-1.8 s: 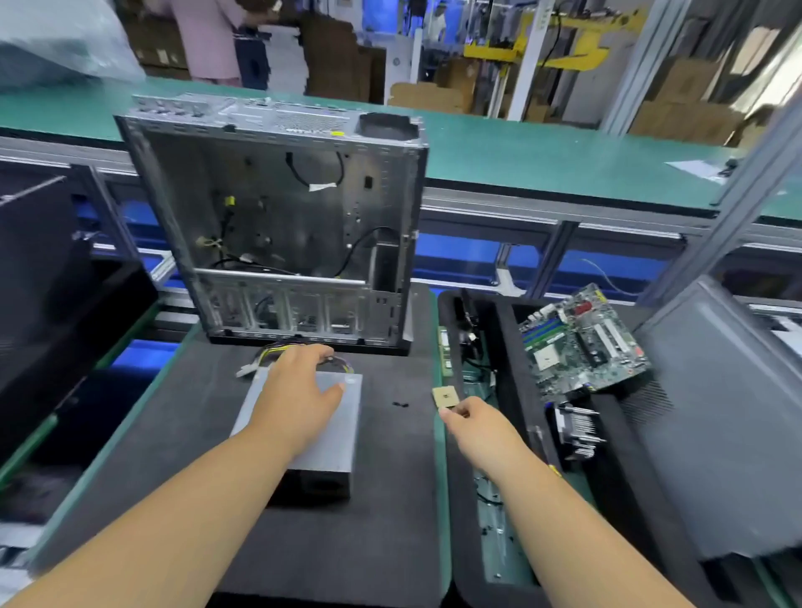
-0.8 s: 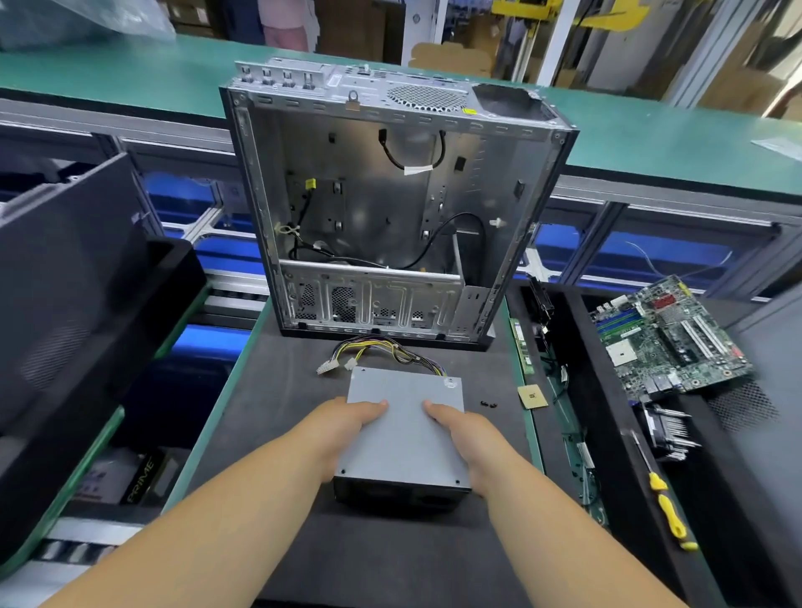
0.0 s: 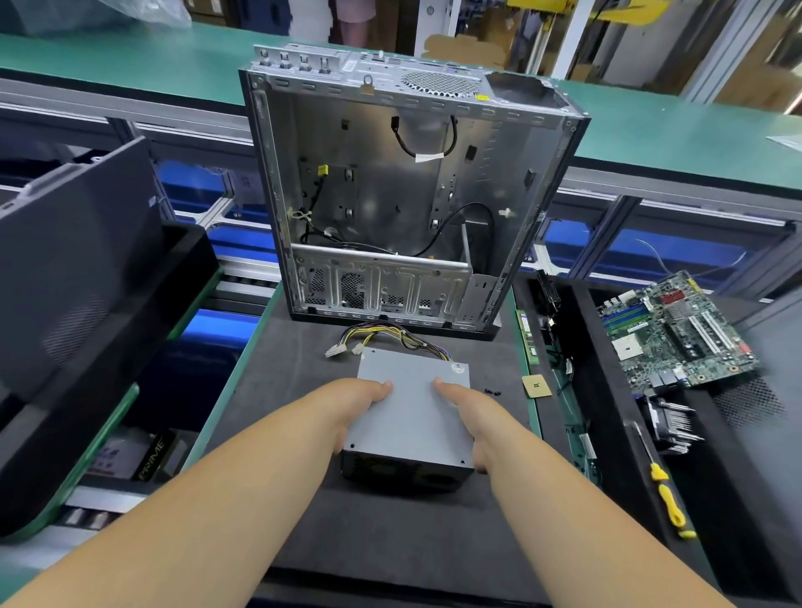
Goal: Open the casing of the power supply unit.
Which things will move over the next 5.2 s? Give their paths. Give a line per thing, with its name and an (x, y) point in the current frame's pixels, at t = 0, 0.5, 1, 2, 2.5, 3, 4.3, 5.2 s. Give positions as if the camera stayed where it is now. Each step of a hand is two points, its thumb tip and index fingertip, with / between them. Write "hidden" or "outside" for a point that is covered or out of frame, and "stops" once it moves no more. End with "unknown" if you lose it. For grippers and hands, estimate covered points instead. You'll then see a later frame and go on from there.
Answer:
grey metal power supply cover: (410, 409) (409, 406) (409, 407) (415, 378) (360, 329) (280, 362) (278, 390) (301, 357)
left hand: (393, 388)/(391, 402) (401, 373)/(388, 392) (388, 381)/(388, 398) (380, 373)/(378, 379) (320, 326)/(332, 338) (235, 358)/(238, 364) (252, 413)/(236, 371) (279, 367)/(270, 338)
right hand: (429, 385)/(427, 400) (422, 386)/(424, 397) (436, 385)/(435, 398) (457, 378)/(456, 394) (420, 322)/(413, 329) (291, 355)/(281, 316) (352, 330)/(372, 331) (437, 329)/(418, 323)

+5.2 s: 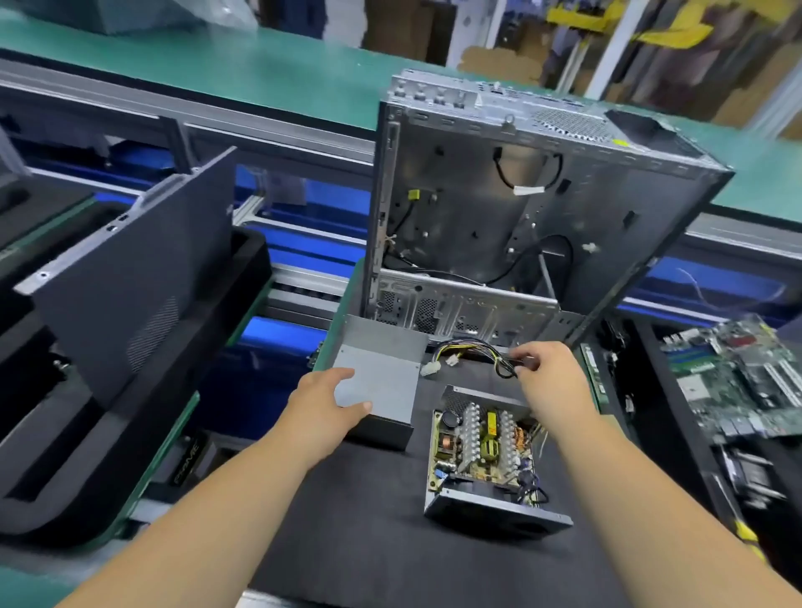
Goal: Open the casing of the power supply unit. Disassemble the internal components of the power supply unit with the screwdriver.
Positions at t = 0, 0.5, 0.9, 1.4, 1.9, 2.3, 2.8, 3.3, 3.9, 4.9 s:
power supply unit body: (489, 464) (489, 464) (489, 464) (489, 464) (489, 464) (512, 464) (495, 463) (518, 497) (528, 458) (540, 472)
yellow and black screwdriver: (744, 529) (744, 529) (744, 529) (770, 543) (782, 510) (695, 491) (582, 501) (636, 455) (647, 423) (698, 407)
left hand: (367, 397)/(353, 363) (472, 405)/(482, 377) (582, 469)/(596, 443) (649, 495)/(668, 474) (597, 481)/(615, 457) (538, 488)/(541, 486) (488, 515)/(475, 480) (508, 455)/(489, 464) (518, 408)/(556, 391) (592, 451)/(586, 428)
right hand: (523, 366)/(503, 359) (613, 436)/(602, 425) (745, 526)/(738, 517) (738, 549)/(764, 542) (760, 508)/(770, 506) (691, 503)/(683, 489) (537, 530)/(562, 522) (573, 471)/(600, 474) (637, 434)/(642, 427) (668, 377)/(694, 392)

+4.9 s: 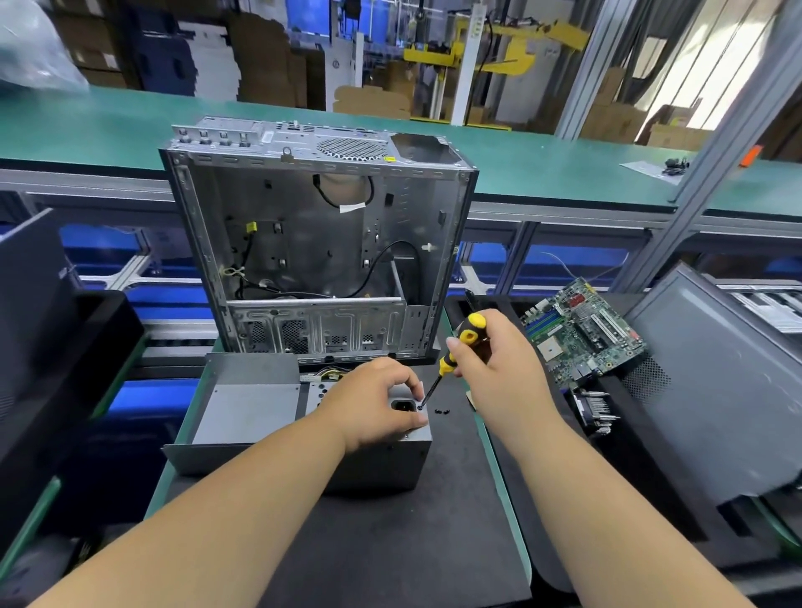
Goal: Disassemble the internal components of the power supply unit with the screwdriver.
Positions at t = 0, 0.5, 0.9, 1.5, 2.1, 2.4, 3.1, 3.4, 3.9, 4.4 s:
yellow and black screwdriver: (454, 355) (448, 354) (438, 351) (434, 355) (442, 358) (438, 352) (433, 352) stops
right hand: (452, 338)/(467, 344) (441, 342)/(452, 339) (424, 332)/(426, 324) (440, 307)/(437, 320) (460, 286)/(437, 324) (444, 294)/(432, 317) (441, 298)/(424, 319) (440, 297)/(415, 335) (429, 301)/(428, 323) (435, 299)/(430, 322)

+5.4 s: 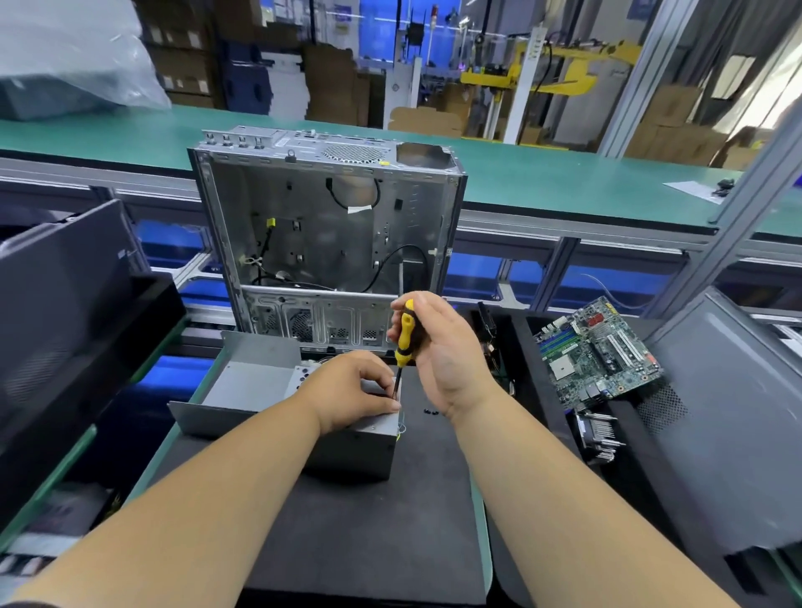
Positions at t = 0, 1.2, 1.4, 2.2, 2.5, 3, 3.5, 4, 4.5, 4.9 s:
right hand: (411, 301)/(394, 312) (409, 279)/(409, 297) (425, 285)/(411, 299) (412, 284)/(388, 303) (407, 282)/(405, 305) (424, 277)/(399, 306) (421, 278)/(397, 303) (400, 281)/(393, 306) (429, 274)/(405, 317) (402, 280)/(394, 303)

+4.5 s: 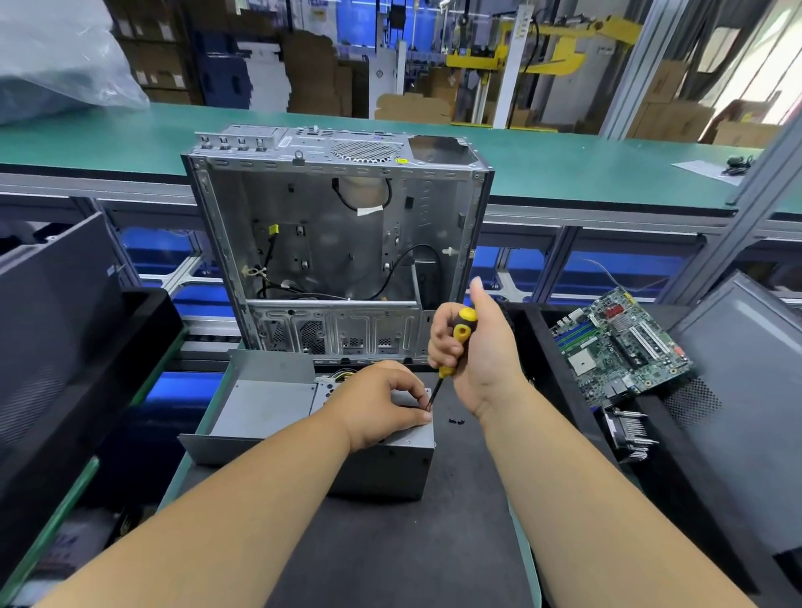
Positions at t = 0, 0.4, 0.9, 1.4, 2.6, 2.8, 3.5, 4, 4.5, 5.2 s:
yellow and black screwdriver: (454, 351) (439, 348) (438, 348) (446, 351) (474, 338) (515, 339) (503, 354) (471, 401) (472, 389) (429, 350)
small black screw: hidden hidden hidden hidden hidden hidden (470, 353) (455, 419) stops
left hand: (432, 416)/(426, 409) (434, 415)/(426, 408) (424, 418)/(426, 411) (414, 419)/(428, 412) (430, 387)/(424, 389) (427, 375)/(431, 376) (464, 343)/(471, 361) (431, 370)/(438, 372) (415, 376)/(426, 372) (389, 428)/(399, 408)
right hand: (462, 283)/(441, 334) (434, 292)/(426, 318) (439, 292)/(440, 318) (465, 279)/(431, 325) (478, 319)/(474, 301) (498, 326)/(496, 305) (466, 358)/(470, 356) (460, 415)/(464, 415) (463, 400)/(467, 405) (438, 295)/(415, 324)

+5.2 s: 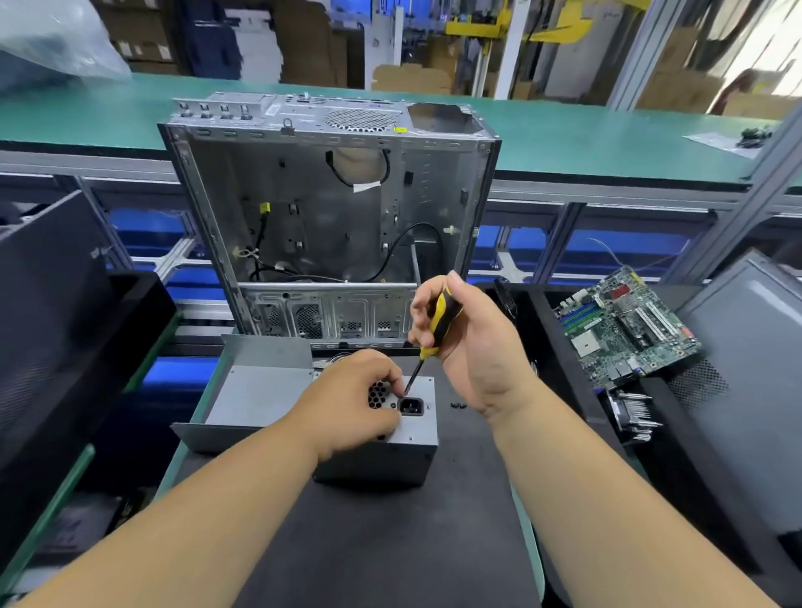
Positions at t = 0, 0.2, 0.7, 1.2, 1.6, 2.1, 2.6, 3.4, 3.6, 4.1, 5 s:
yellow and black screwdriver: (432, 336) (413, 345) (396, 346) (390, 339) (405, 337) (408, 339) (405, 338) (387, 335) (388, 337) (398, 336) (388, 336)
left hand: (390, 416)/(400, 395) (392, 417)/(395, 396) (387, 412)/(385, 405) stops
right hand: (442, 277)/(417, 308) (421, 287)/(396, 316) (401, 295)/(389, 314) (397, 281)/(377, 320) (413, 279)/(407, 311) (433, 277)/(392, 313) (424, 276)/(393, 305) (404, 263)/(365, 313) (385, 278)/(389, 307) (418, 271)/(375, 311) (393, 274)/(386, 307)

